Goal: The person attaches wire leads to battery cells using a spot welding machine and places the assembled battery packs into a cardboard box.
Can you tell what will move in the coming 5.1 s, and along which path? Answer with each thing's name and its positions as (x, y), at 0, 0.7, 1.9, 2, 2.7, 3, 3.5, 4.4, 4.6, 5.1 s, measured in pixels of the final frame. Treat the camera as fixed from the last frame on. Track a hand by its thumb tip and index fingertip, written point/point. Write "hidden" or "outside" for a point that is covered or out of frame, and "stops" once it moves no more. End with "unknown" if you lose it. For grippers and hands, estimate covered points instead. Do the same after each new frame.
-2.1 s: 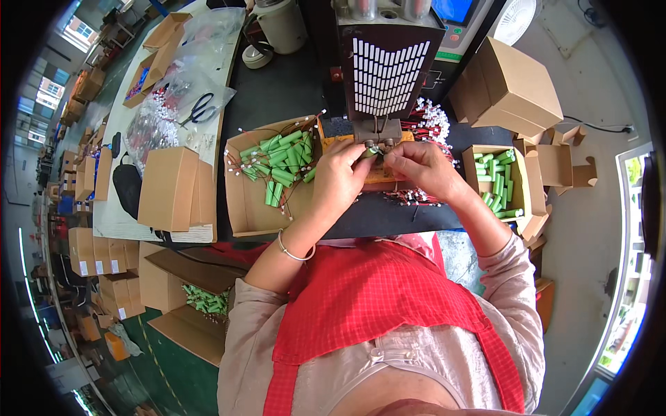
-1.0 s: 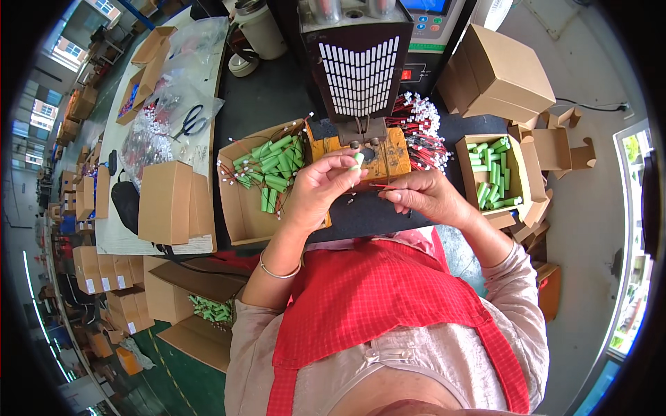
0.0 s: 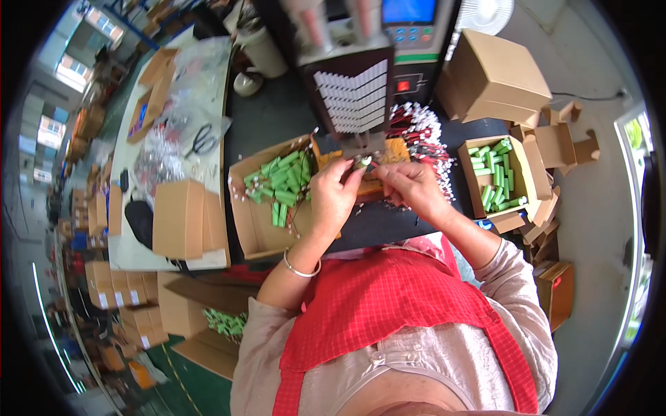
bunch of green battery cells: hidden hidden (462, 189) (454, 205) (445, 204) (438, 214) (442, 220) (413, 240) (409, 245) (371, 230)
red and black wire lead: hidden hidden hidden hidden hidden hidden hidden hidden (448, 132) (405, 242)
left hand: (362, 171)/(358, 160) (416, 216)/(422, 209) (456, 188)/(461, 179) (456, 192)/(463, 187) (449, 199)/(454, 191) (446, 218)/(449, 203) (437, 196)/(453, 203) (424, 240)/(427, 238) (417, 240)/(423, 240) (379, 228)/(383, 214)
right hand: (385, 170)/(377, 180) (478, 167)/(481, 161) (471, 178)/(471, 182) (468, 188)/(465, 194) (475, 181)/(469, 174) (486, 179)/(486, 173) (466, 217)/(464, 207) (456, 153)/(454, 151) (454, 158)/(456, 157) (416, 257)/(411, 253)

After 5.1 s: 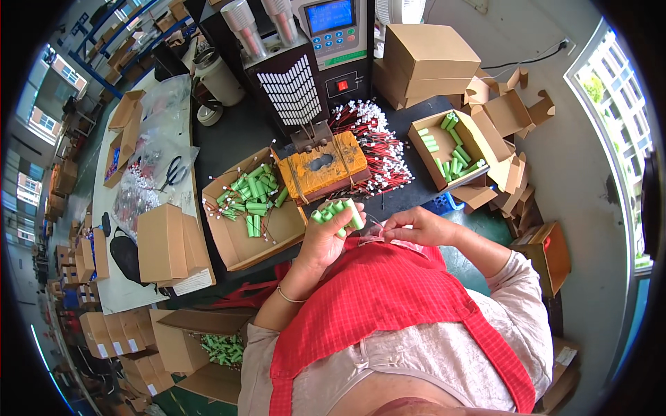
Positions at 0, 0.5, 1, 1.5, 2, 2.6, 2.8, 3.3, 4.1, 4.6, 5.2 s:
bunch of green battery cells: (339, 215) (306, 180) (308, 170) (312, 200) (298, 188) (309, 171) (312, 172) (217, 203) (302, 183) (310, 180) (309, 178)
red and black wire lead: (376, 224) (349, 172) (334, 154) (338, 169) (343, 189) (330, 158) (332, 157) hidden hidden hidden hidden
left hand: (346, 211)/(348, 199) (326, 180)/(319, 171) (322, 166)/(314, 157) (308, 188)/(315, 182) (310, 185)/(311, 174) (322, 169)/(312, 162) (323, 169)/(313, 163) (231, 190)/(222, 187) (324, 180)/(318, 170) (333, 177)/(324, 166) (326, 173)/(320, 164)
right hand: (389, 235)/(384, 234) (355, 171)/(356, 174) (338, 156)/(343, 163) (335, 188)/(335, 185) (357, 195)/(351, 189) (339, 158)/(336, 164) (338, 156)/(335, 161) (399, 181)/(400, 178) (409, 155)/(410, 158) (382, 190)/(386, 155) (345, 162)/(346, 167)

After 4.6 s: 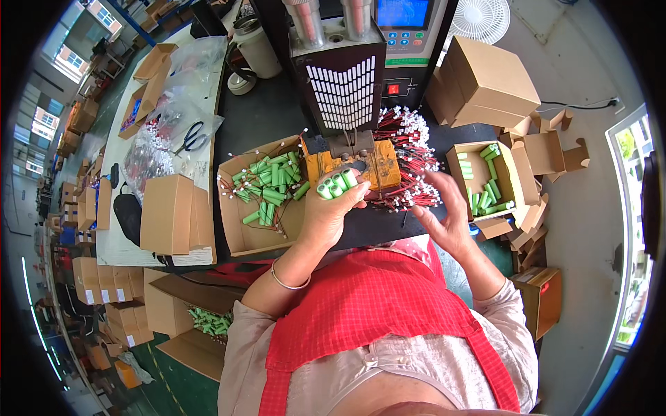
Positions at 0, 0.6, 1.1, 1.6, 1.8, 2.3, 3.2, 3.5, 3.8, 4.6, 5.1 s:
bunch of green battery cells: (337, 184) (337, 182) (344, 170) (324, 175) (330, 172) (338, 172) (283, 189) (335, 171) (358, 178) (332, 192) (346, 185)
red and black wire lead: hidden (374, 169) (364, 164) (372, 177) (366, 169) (359, 161) hidden hidden hidden hidden hidden
red and black wire lead: hidden hidden hidden hidden hidden hidden hidden hidden hidden (395, 197) (386, 184)
left hand: (362, 187)/(355, 172) (356, 181)/(351, 169) (356, 172)/(349, 162) (348, 183)/(344, 171) (350, 177)/(340, 164) (349, 173)/(341, 164) (287, 180)/(297, 168) (351, 178)/(352, 165) (383, 188)/(378, 168) (354, 193)/(345, 177) (364, 187)/(356, 173)
right hand: (410, 212)/(422, 177) (379, 174)/(377, 178) (368, 166)/(369, 169) (382, 182)/(379, 182) (375, 174)/(370, 175) (365, 164)/(364, 164) (433, 153)/(430, 146) (460, 157)/(461, 157) (449, 170)/(448, 170) (406, 206)/(402, 208) (389, 179)/(387, 188)

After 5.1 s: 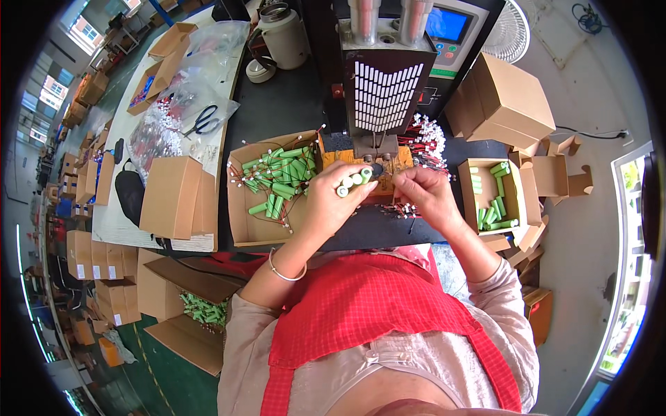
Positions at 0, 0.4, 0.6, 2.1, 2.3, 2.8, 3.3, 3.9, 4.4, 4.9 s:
bunch of green battery cells: (354, 181) (364, 171) (363, 171) (302, 161) (263, 171) (312, 190) (368, 180) (360, 174) (362, 171) (363, 169)
red and black wire lead: (394, 184) (385, 167) (383, 168) hidden hidden hidden hidden hidden hidden hidden
red and black wire lead: hidden hidden hidden hidden hidden hidden (424, 217) (383, 177) stops
left hand: (372, 185)/(365, 171) (368, 179)/(363, 171) (371, 173)/(366, 166) (318, 162)/(311, 147) (278, 169)/(274, 155) (325, 188)/(328, 174) (390, 184)/(388, 169) (374, 179)/(369, 165) (374, 176)/(369, 166) (372, 173)/(370, 163)
right hand: (398, 179)/(395, 188) (387, 167)/(388, 181) (387, 171)/(386, 180) (429, 182)/(427, 177) (435, 217)/(434, 213) (441, 199)/(445, 198) (435, 219)/(433, 217) (393, 181)/(390, 188) (386, 175)/(388, 187) (384, 174)/(387, 186)

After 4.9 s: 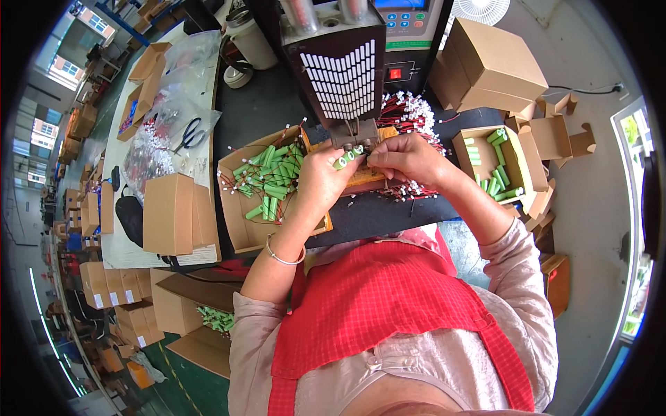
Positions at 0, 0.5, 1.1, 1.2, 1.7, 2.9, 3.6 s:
bunch of green battery cells: (349, 157) (331, 176) (342, 164) (343, 163) (339, 158) (377, 190) (346, 162)
red and black wire lead: (368, 158) (366, 194) (366, 160) (366, 158) (365, 149) hidden hidden
red and black wire lead: hidden hidden hidden hidden hidden (442, 174) (371, 155)
left hand: (359, 160)/(355, 149) (346, 179)/(346, 161) (355, 165)/(350, 154) (354, 163)/(348, 153) (352, 157)/(347, 155) (393, 194)/(393, 177) (364, 167)/(356, 151)
right hand: (371, 159)/(376, 171) (381, 194)/(375, 190) (373, 163)/(372, 164) (372, 159)/(371, 164) (381, 150)/(379, 160) (466, 161)/(460, 159) (384, 155)/(382, 164)

